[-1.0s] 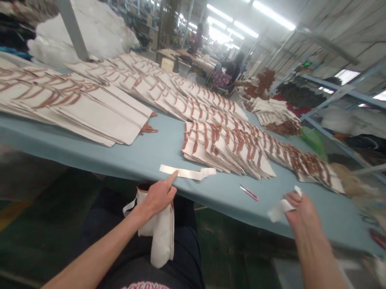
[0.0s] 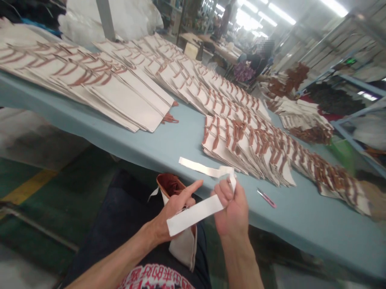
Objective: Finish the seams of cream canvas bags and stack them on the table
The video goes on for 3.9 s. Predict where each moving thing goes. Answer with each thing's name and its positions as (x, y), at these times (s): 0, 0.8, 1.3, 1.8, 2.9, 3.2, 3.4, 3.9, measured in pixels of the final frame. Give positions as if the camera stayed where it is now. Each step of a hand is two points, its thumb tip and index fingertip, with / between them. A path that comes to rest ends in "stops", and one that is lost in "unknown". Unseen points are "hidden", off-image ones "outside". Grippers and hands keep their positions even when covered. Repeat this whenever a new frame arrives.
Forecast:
cream canvas bag with brown lining: (182, 236) (179, 246) (176, 248) (174, 249) (154, 229) (159, 229) stops
white tape strip: (200, 211) (185, 229) (177, 237) (175, 230) (171, 222) (177, 218) stops
left hand: (200, 209)/(202, 184) (205, 230)/(199, 232) unknown
right hand: (231, 172)/(232, 193) (215, 211)/(215, 215) (173, 239)/(170, 226) (172, 230)/(176, 234) (172, 217)/(173, 229) (174, 213)/(176, 222) (173, 215)/(176, 222) (173, 217)/(176, 226)

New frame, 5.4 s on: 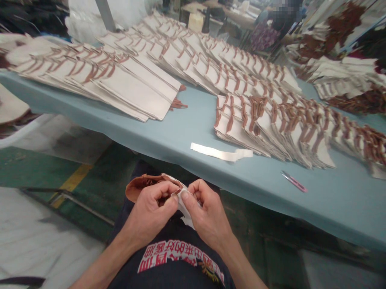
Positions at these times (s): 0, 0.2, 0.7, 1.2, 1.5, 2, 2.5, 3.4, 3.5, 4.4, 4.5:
cream canvas bag with brown lining: (172, 193) (174, 193) (172, 217) (172, 216) (172, 214) (173, 209) stops
white tape strip: (184, 206) (185, 207) (192, 227) (192, 216) (193, 207) (190, 198) (189, 194) (192, 199) stops
left hand: (179, 196)/(180, 204) (181, 196)/(180, 205) (178, 204)/(176, 212) (179, 200)/(181, 209) (178, 198)/(181, 204) (179, 199)/(182, 199) (182, 192)/(181, 204) (181, 185)/(185, 201) (181, 184)/(186, 199) (178, 189)/(183, 204) (177, 188)/(180, 206)
right hand: (182, 191)/(187, 200) (182, 192)/(188, 202) (183, 195)/(186, 208) (197, 200)/(200, 200) (182, 204)/(183, 200) (185, 199)/(185, 195) (188, 193)/(185, 198) (188, 190)/(189, 198) stops

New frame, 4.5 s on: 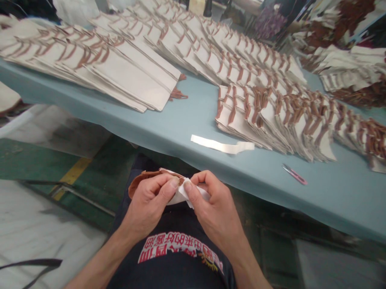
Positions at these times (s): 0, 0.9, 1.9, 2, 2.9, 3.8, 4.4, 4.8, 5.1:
cream canvas bag with brown lining: (175, 198) (174, 188) (171, 199) (173, 201) (182, 231) (182, 226) (185, 229) (181, 228) (186, 228)
white tape strip: (189, 192) (185, 194) (176, 211) (177, 213) (167, 229) (164, 229) (167, 235) (165, 230) (169, 228)
left hand: (177, 180)/(180, 197) (173, 189)/(176, 195) (170, 192)/(178, 199) (170, 194)/(178, 200) (170, 190)/(177, 198) (164, 196)/(179, 191) (173, 195)/(158, 211) (158, 198)/(156, 209) (185, 185)/(161, 209)
right hand: (186, 181)/(190, 190) (180, 189)/(184, 192) (175, 190)/(179, 198) (178, 188)/(179, 197) (176, 189)/(176, 187) (177, 193)/(182, 197) (187, 202)/(186, 208) (183, 198)/(181, 207) (185, 194)/(186, 201)

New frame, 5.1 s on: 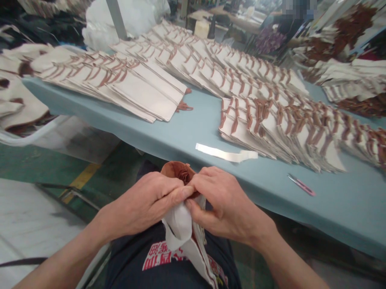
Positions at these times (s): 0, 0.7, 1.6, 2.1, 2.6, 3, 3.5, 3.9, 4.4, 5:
cream canvas bag with brown lining: (191, 229) (194, 230) (187, 197) (180, 184) (176, 192) (178, 199) (177, 200) (179, 206) (179, 211) (191, 217)
white tape strip: (176, 228) (179, 247) (190, 211) (190, 199) (197, 200) (193, 200) (182, 202) (182, 203) (179, 207) (216, 235)
left hand: (191, 188)/(169, 211) (184, 212)/(165, 227) (181, 180)/(165, 201) (175, 181)/(170, 203) (164, 183)/(158, 206) (171, 188)/(165, 212) (171, 191)/(168, 214) (172, 193)/(170, 217) (176, 190)/(175, 207) (192, 228)/(177, 254)
right hand: (191, 198)/(192, 205) (190, 193)/(198, 212) (209, 188)/(208, 203) (179, 204)/(181, 213) (236, 199)/(234, 208) (209, 205)/(209, 195) (188, 197)/(188, 208) (188, 197)/(188, 207) (183, 201)/(185, 217) (223, 211)/(223, 216)

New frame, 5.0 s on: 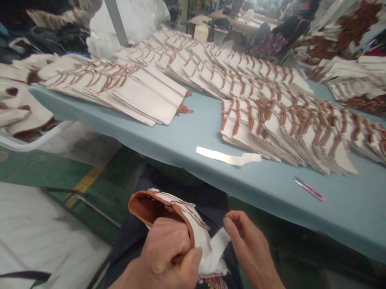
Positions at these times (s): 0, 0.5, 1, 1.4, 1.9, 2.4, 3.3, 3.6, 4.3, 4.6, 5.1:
cream canvas bag with brown lining: (190, 226) (180, 244) (182, 274) (201, 248) (206, 242) (201, 232) (185, 227) (187, 227) (187, 229) (185, 230) (182, 232)
left hand: (191, 238)/(174, 268) outside (140, 234)/(121, 251) (165, 197)/(153, 208) (197, 207)/(212, 211) (198, 210)/(205, 212) (192, 201)/(190, 208) (190, 201)/(190, 209) (188, 200)/(190, 210) (187, 204)/(185, 216) (188, 211)/(183, 224)
right hand: (225, 218)/(226, 223) (204, 209)/(178, 208) (226, 266)/(212, 238) (221, 263)/(227, 217) (210, 229)/(226, 205) (201, 214)/(217, 203) (195, 199)/(199, 199) (198, 200)/(197, 204) (199, 198)/(198, 211) (204, 206)/(200, 212) (200, 208)/(201, 213)

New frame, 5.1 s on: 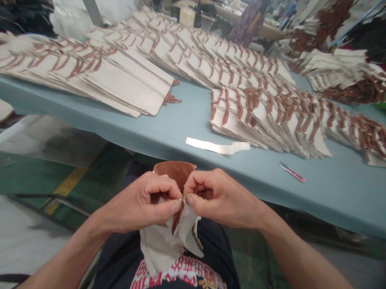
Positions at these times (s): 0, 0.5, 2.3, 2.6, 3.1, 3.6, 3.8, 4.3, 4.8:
cream canvas bag with brown lining: (171, 226) (171, 225) (169, 223) (168, 223) (169, 227) (164, 228) (164, 230) (172, 228) (185, 225)
left hand: (178, 203)/(173, 218) (168, 193)/(165, 203) (164, 197)/(171, 201) (159, 202)/(179, 202) (162, 203)/(178, 204) (173, 207)/(160, 210) (173, 208)/(163, 207) (197, 201)/(173, 210) (183, 208)/(152, 226)
right hand: (191, 200)/(192, 204) (188, 190)/(188, 198) (182, 200)/(182, 204) (174, 208)/(180, 206) (180, 210)/(185, 210) (182, 214)/(187, 218) (180, 215)/(186, 216) (189, 203)/(189, 212) (213, 190)/(208, 196)

